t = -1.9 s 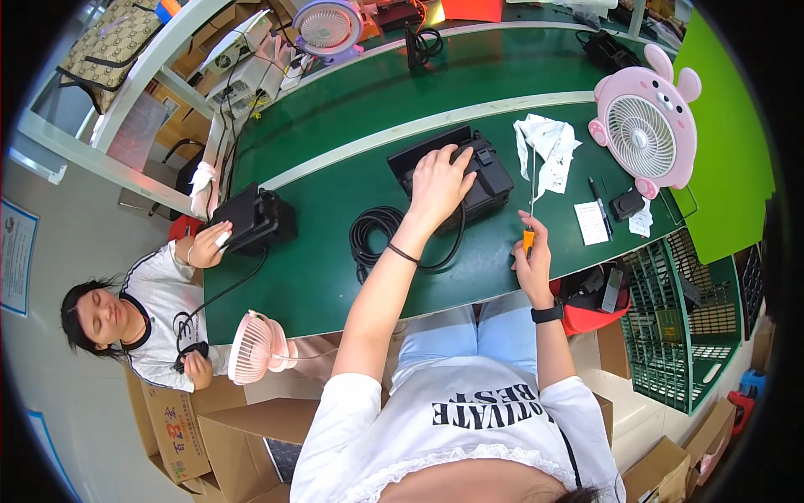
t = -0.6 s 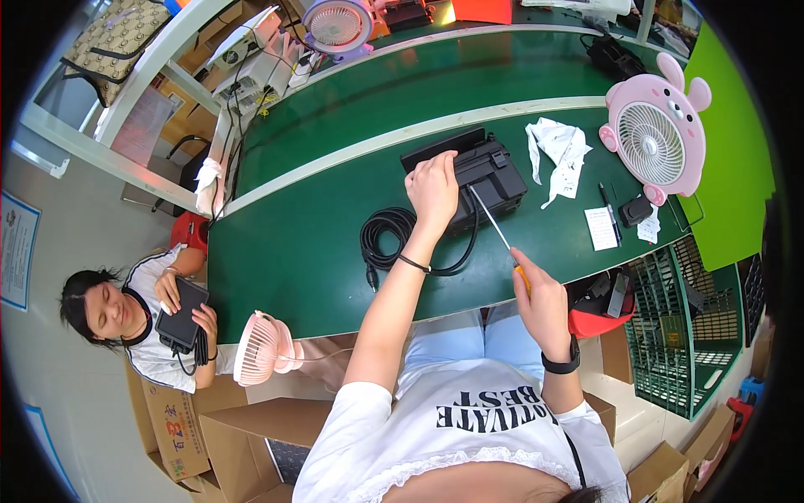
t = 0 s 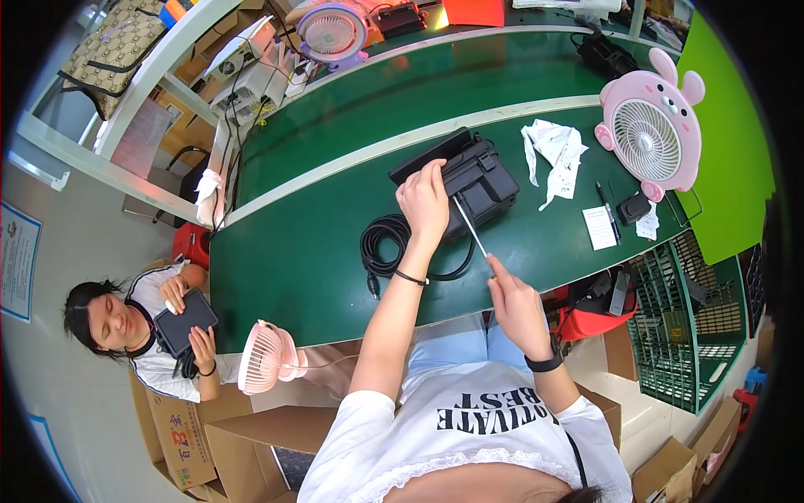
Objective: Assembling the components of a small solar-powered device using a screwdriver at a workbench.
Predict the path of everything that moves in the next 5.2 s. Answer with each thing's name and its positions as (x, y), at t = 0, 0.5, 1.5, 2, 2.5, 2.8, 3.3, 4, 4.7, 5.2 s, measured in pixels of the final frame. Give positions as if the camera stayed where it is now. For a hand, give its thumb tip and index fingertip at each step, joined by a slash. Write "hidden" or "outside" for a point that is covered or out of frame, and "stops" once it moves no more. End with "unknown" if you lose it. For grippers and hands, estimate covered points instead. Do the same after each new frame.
yellow-handled screwdriver: (485, 254) (490, 286) (566, 234) (572, 233) (557, 222) (554, 229) (554, 228) (544, 225) (545, 225) (560, 230)
black solar panel box with cable: (461, 182) (455, 191) (468, 232) (473, 251) (472, 248) (423, 233) (322, 219) (275, 220) (283, 215) (283, 215)
left hand: (437, 166)/(441, 164) (428, 183)/(430, 176) (435, 250)/(431, 247) (469, 289)/(468, 283) (475, 290)/(489, 277) (438, 274)/(448, 255) (349, 247)/(335, 230) (312, 236)/(290, 213) (393, 268)/(387, 251) (395, 263)/(389, 249)
right hand: (494, 281)/(494, 256) (500, 298)/(483, 281) (527, 255)/(543, 248) (539, 241)/(554, 237) (538, 233)/(545, 226) (539, 238)/(542, 227) (540, 239)/(541, 228) (530, 240)/(531, 230) (530, 236)/(533, 223) (543, 235)/(548, 225)

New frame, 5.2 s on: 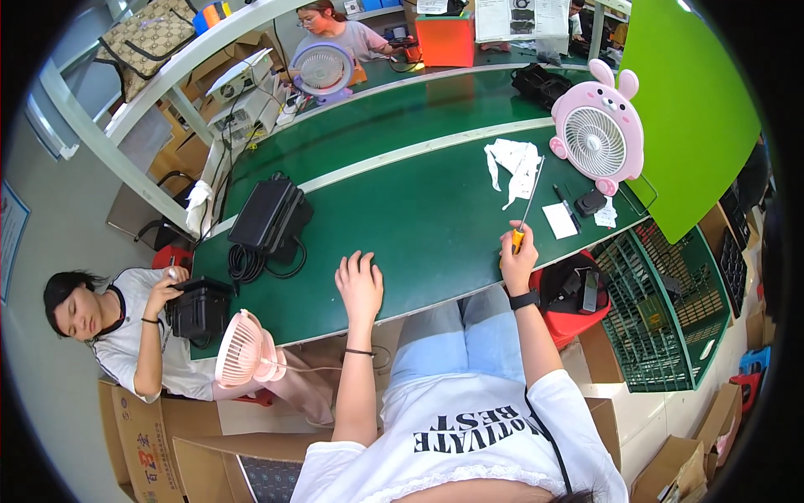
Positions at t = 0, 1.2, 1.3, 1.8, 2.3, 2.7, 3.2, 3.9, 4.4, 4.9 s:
yellow-handled screwdriver: (523, 221) (509, 228) (508, 225) (514, 224) (526, 227) (518, 223) (509, 229) (498, 229) stops
right hand: (508, 232)/(512, 222) (494, 242)/(498, 232) (494, 238)/(497, 228) (498, 238)/(500, 228) (518, 239)/(519, 229) (509, 236)/(509, 227) (498, 237)/(498, 228) (515, 218)/(516, 206) (665, 340)/(632, 351) unknown

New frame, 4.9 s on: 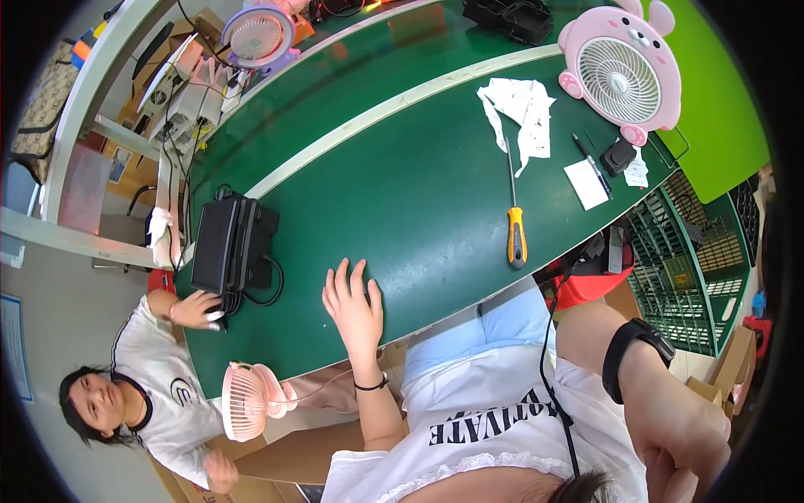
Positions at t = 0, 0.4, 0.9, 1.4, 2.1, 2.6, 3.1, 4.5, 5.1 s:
yellow-handled screwdriver: (515, 211) (515, 211) (515, 211) (515, 211) (515, 211) (519, 200) (513, 201) (521, 199) (524, 188)
black solar panel box with cable: hidden hidden hidden hidden hidden (354, 22) (354, 22) (391, 3) (400, 234)

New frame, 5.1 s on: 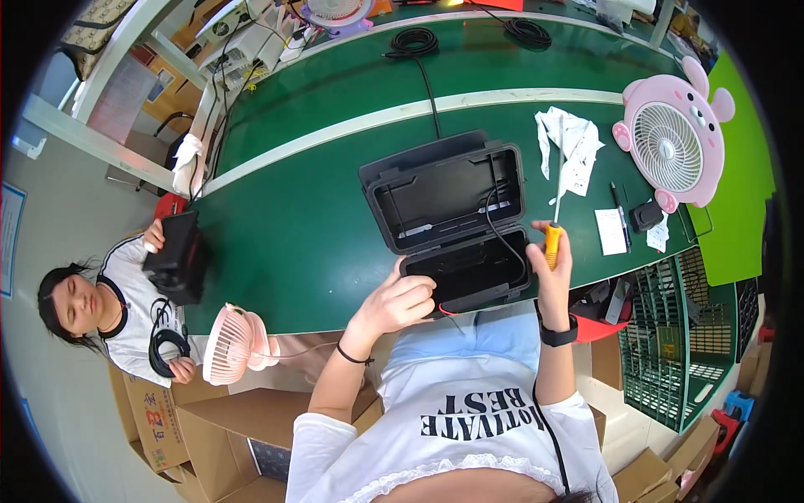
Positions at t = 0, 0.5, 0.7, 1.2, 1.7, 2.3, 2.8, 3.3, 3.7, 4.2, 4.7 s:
yellow-handled screwdriver: (555, 220) (535, 187) (532, 180) (531, 192) (546, 233) (570, 207) (549, 165) (552, 170) (536, 174) (493, 214) (496, 212)
black solar panel box with cable: (452, 226) (453, 198) (450, 196) (443, 207) (450, 218) (455, 227) (453, 231) (441, 220) (446, 211) (436, 218) (438, 218)
left hand: (430, 314)/(420, 306) (435, 274)/(464, 256) (451, 271)/(471, 259) (392, 230)/(386, 209) (483, 285)/(484, 234) (465, 285)/(510, 263) (464, 299)/(482, 274) (479, 290)/(477, 244) (438, 266)/(401, 217) (425, 248)/(381, 229) (423, 246)/(392, 216)
right hand: (530, 243)/(540, 220) (518, 209)/(520, 193) (516, 202)/(519, 183) (506, 225)/(516, 199) (509, 262)/(527, 240) (540, 216)/(548, 214) (516, 195)/(538, 190) (514, 193)/(533, 198) (515, 194)/(533, 196) (479, 247)/(505, 229) (486, 244)/(508, 226)

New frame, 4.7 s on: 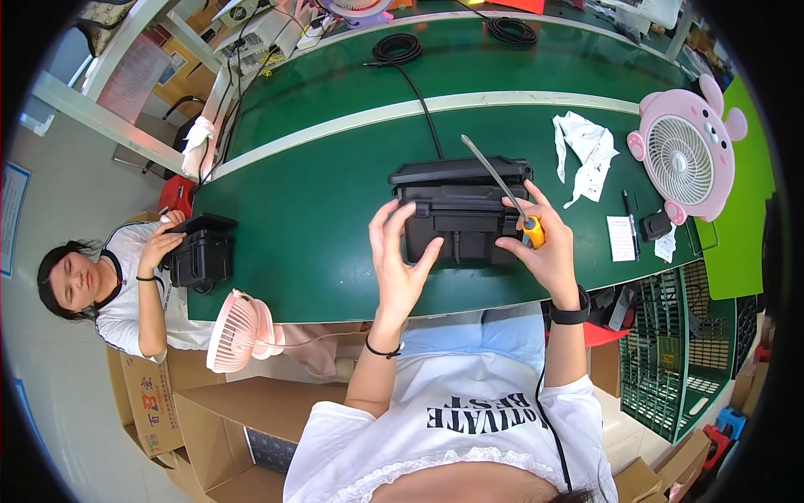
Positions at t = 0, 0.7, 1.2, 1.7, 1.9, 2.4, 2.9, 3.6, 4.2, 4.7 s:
yellow-handled screwdriver: (518, 209) (529, 205) (562, 181) (472, 213) (466, 213) (480, 203) (546, 208) (517, 246) (506, 252) (506, 250)
black solar panel box with cable: (460, 211) (460, 205) (459, 204) (459, 200) (462, 193) (459, 182) (480, 182) (460, 174) stops
left hand: (437, 239)/(408, 207) (437, 237)/(409, 217) (436, 238)/(409, 220) (434, 227)/(412, 201) (436, 217)/(430, 181) (452, 225)/(433, 179) (473, 195)/(478, 138) (446, 153)/(442, 137) stops
right hand: (500, 241)/(524, 224) (499, 237)/(521, 225) (517, 201)/(539, 198) (508, 230)/(509, 217) (506, 224)/(508, 217) (495, 229)/(514, 214) (531, 219)/(531, 225) (526, 264)/(526, 246) (517, 280)/(521, 260) (516, 274)/(521, 252)

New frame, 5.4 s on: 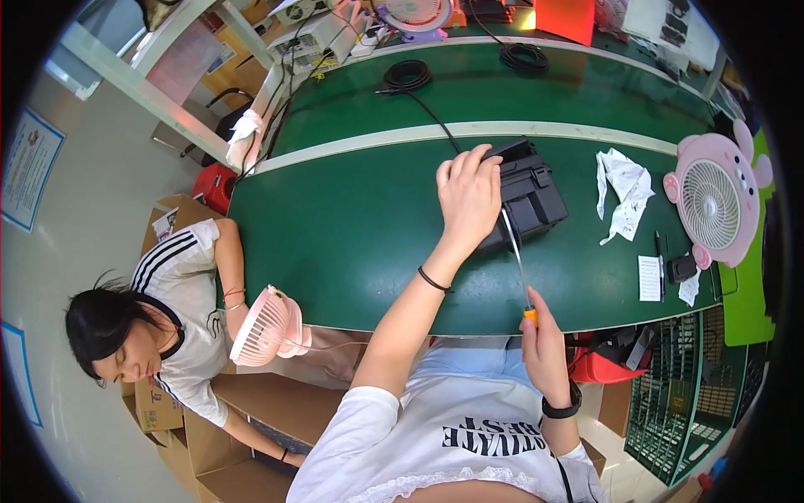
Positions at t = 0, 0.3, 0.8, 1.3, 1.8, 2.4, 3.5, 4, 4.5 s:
yellow-handled screwdriver: (524, 287) (519, 281) (516, 278) (553, 309) (618, 254) (612, 237) (594, 246) stops
black solar panel box with cable: (514, 194) (515, 197) (514, 195) (505, 196) (514, 240) (508, 240) (324, 174) stops
left hand: (496, 168)/(496, 159) (493, 168)/(496, 161) (482, 179)/(501, 167) (475, 178)/(487, 165) (506, 251)/(500, 235) (565, 312)/(565, 248) (435, 200)/(430, 175) (543, 287)/(555, 271) (541, 285)/(553, 266)
right hand: (528, 321)/(534, 288) (523, 319)/(530, 286) (519, 319)/(526, 281) (546, 330)/(546, 292) (587, 250)/(605, 243) (579, 249)/(599, 239) (582, 257)/(586, 241) stops

